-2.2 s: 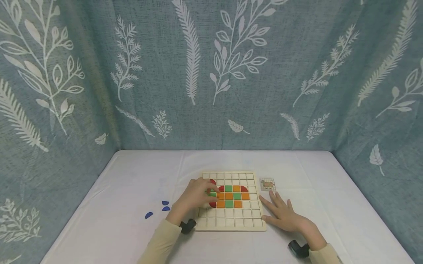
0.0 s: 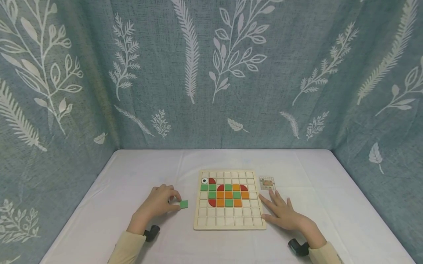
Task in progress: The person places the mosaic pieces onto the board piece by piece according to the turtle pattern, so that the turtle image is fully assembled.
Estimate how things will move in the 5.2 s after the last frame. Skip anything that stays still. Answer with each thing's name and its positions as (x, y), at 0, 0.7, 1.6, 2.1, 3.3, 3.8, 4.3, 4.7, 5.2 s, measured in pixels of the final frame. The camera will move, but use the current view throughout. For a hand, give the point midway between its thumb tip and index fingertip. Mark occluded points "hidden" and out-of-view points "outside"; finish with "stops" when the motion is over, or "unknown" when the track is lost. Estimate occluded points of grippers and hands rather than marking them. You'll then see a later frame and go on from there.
green square tile: (184, 205) (188, 202) (212, 203) (223, 202) (245, 202) stops
left hand: (174, 203) (178, 200) (202, 201) (212, 200) (232, 200) (235, 202) (235, 201) (230, 198) (218, 196)

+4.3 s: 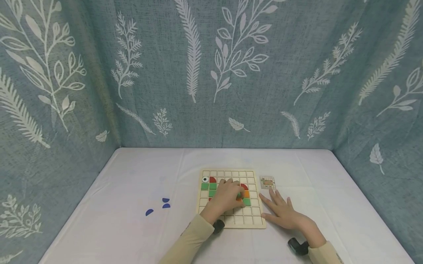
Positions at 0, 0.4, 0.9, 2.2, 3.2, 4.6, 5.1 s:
blue semicircle tile: (149, 212) (149, 212) (149, 212) (149, 212) (149, 212) (164, 209) (178, 206)
left hand: (235, 200) (231, 197) (218, 195) (174, 194) (147, 208) (156, 207) (170, 203)

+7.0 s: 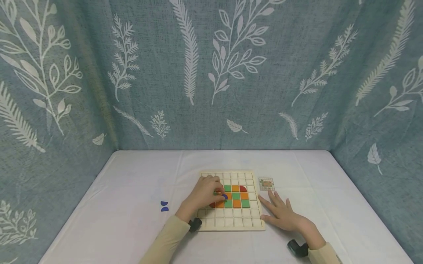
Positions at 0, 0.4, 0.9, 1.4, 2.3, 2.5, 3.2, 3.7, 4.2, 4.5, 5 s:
blue semicircle tile: (225, 197) (233, 196) (245, 195) (253, 193) stops
left hand: (216, 196) (225, 195) (236, 194) (243, 192) (243, 193) (243, 193) (236, 192) (227, 192) (214, 193) (204, 195) (187, 200)

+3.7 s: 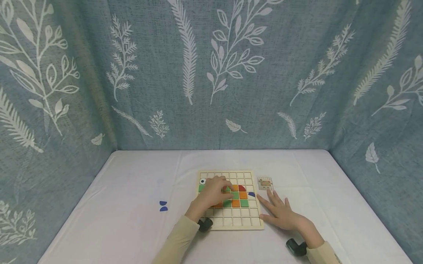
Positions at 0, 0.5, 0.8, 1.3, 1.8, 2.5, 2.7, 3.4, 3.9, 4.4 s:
blue semicircle tile: (164, 209) (164, 209) (164, 209) hidden hidden (163, 209) (164, 209) (181, 211) (195, 213) (206, 209)
left hand: (226, 192) (213, 193) (203, 195) (186, 200) (168, 205) (156, 208) (156, 207) (172, 209) (186, 211) (196, 206)

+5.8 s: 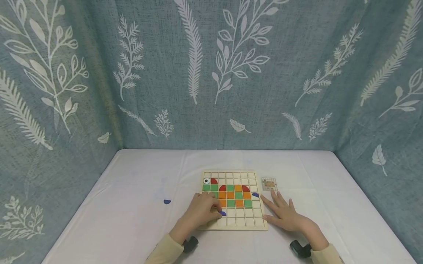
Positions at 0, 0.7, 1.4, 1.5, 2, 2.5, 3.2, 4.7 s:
blue semicircle tile: (167, 201) (167, 201) (167, 201) (167, 201) (167, 201) (167, 201) (168, 201) (192, 203)
left hand: (214, 211) (203, 206) (179, 202) (175, 202) (164, 200) (159, 201) (162, 200) (186, 203)

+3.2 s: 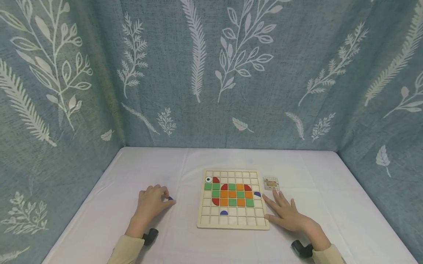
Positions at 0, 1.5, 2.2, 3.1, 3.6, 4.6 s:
blue semicircle tile: (171, 199) (194, 201) (213, 203) (233, 207) (240, 209) (242, 211)
left hand: (164, 198) (188, 201) (206, 203) (225, 206) (232, 208) (233, 209)

